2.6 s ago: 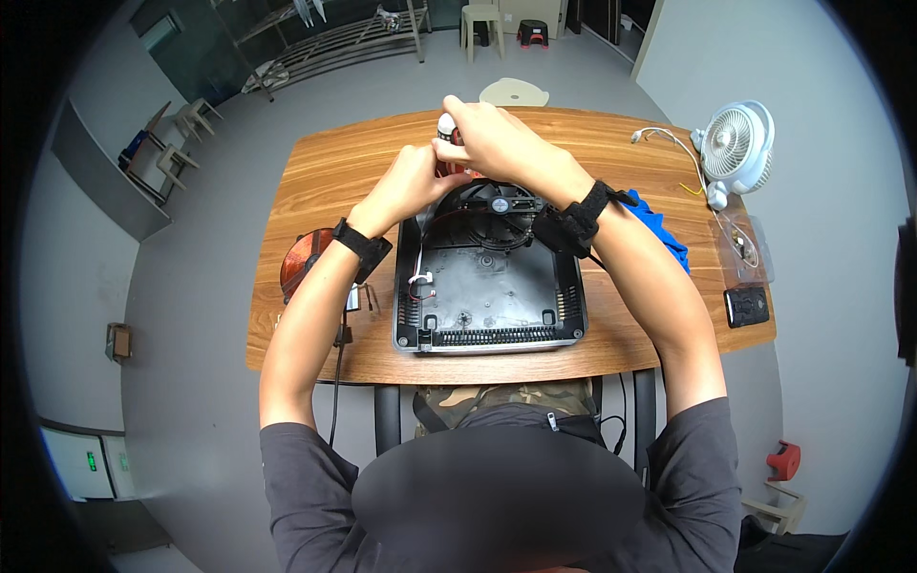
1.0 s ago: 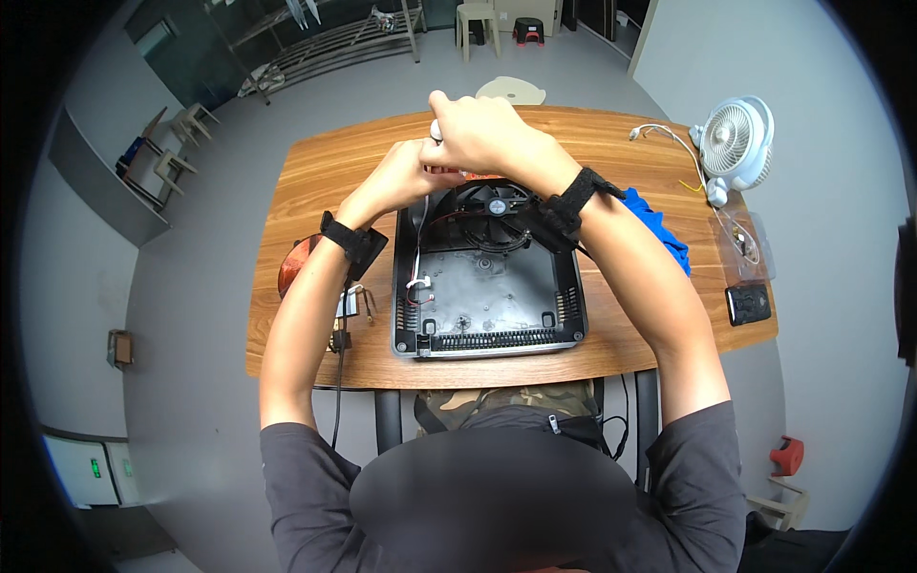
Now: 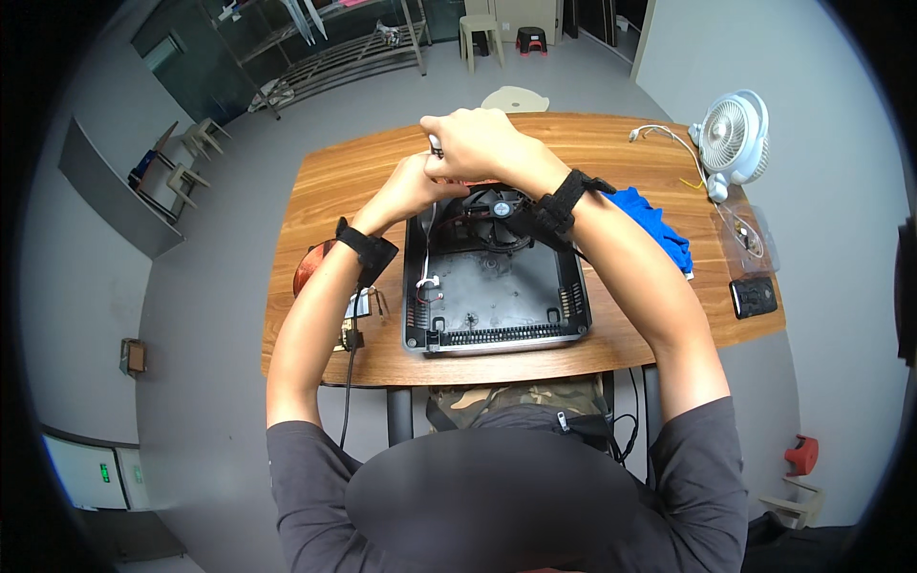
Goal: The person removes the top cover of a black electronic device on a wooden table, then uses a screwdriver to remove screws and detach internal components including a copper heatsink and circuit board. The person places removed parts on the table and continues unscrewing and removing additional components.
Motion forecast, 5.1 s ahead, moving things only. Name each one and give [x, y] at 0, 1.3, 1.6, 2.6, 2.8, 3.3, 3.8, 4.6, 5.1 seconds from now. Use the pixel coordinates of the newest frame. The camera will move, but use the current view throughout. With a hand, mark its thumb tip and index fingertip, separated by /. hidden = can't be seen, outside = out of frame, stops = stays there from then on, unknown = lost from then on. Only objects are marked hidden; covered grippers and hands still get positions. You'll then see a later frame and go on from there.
red and white handled screwdriver: [436, 158] [445, 158] [445, 156] [448, 160] [451, 164] [454, 159] [450, 155] [455, 153] [454, 147]
left hand: [465, 192]/[455, 180] [459, 185]/[447, 174] [467, 183]/[451, 177] [467, 184]/[451, 176] [456, 198]/[443, 187] [469, 182]/[455, 172] [465, 179]/[449, 165] [462, 181]/[449, 174] [447, 199]/[441, 184]
right hand: [434, 160]/[442, 140] [427, 159]/[437, 143] [430, 159]/[439, 136] [435, 153]/[450, 132] [439, 151]/[452, 130] [445, 153]/[458, 129] [437, 156]/[448, 133] [441, 155]/[458, 123] [436, 134]/[455, 110]

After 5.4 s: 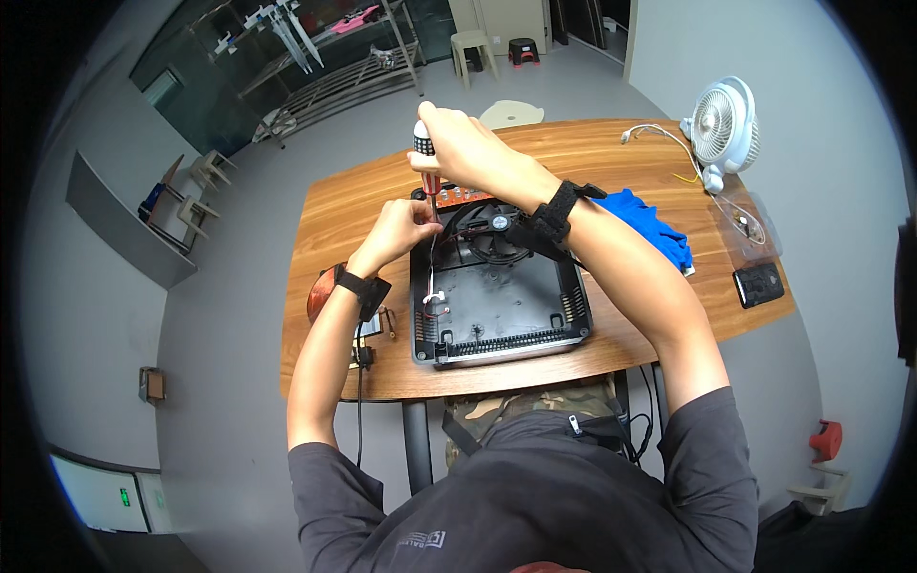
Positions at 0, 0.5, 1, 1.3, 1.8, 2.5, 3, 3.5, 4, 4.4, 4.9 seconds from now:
red and white handled screwdriver: [428, 170] [409, 141] [576, 183] [596, 224] [590, 235] [588, 243] stops
black cooling fan with bracket: [499, 225] [499, 225] [499, 225] [499, 225] [499, 225] [498, 223] [493, 211] [379, 186] [359, 218] [364, 230] [366, 228]
left hand: [438, 231]/[430, 227] [389, 243]/[389, 239] [375, 254]/[373, 252] [381, 258]/[379, 257] [396, 237]/[393, 229] [470, 239]/[468, 221] [461, 228]/[463, 208] [361, 200]/[360, 182] [346, 227]/[348, 221] [356, 249]/[355, 237] [399, 222]/[398, 211]
right hand: [413, 154]/[433, 129] [396, 119]/[422, 95] [555, 155]/[569, 128] [574, 198]/[595, 198] [569, 219]/[586, 196] [520, 225]/[523, 206] [522, 218]/[521, 201] [414, 189]/[422, 167] [392, 218]/[391, 208] [399, 229]/[396, 223] [485, 157]/[495, 149]

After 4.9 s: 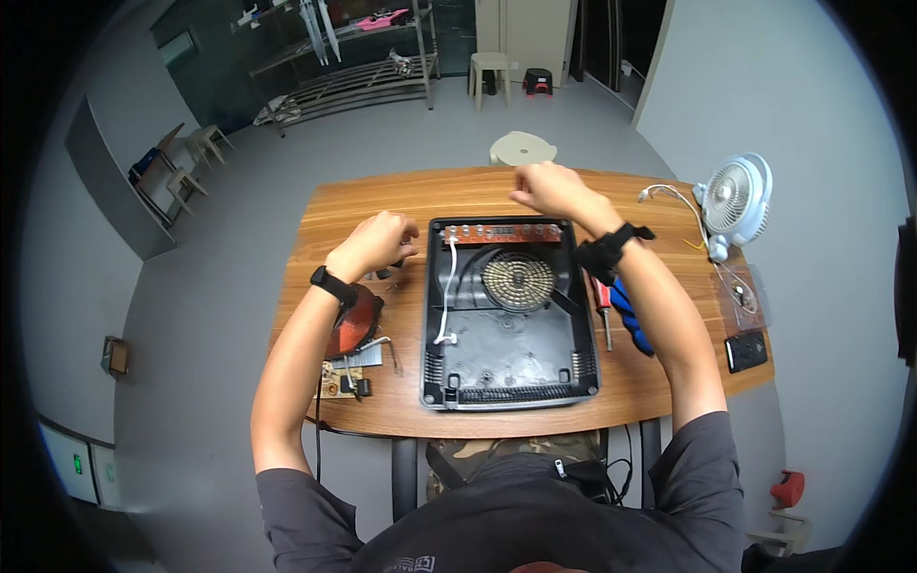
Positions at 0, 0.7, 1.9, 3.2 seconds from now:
red and white handled screwdriver: [602, 299] [598, 296] [571, 188] [572, 190]
left hand: [412, 250]/[412, 237] [500, 240]/[502, 223] stops
right hand: [512, 198]/[522, 191] [582, 278]/[597, 274] [555, 176]/[572, 162] [555, 182]/[571, 168]

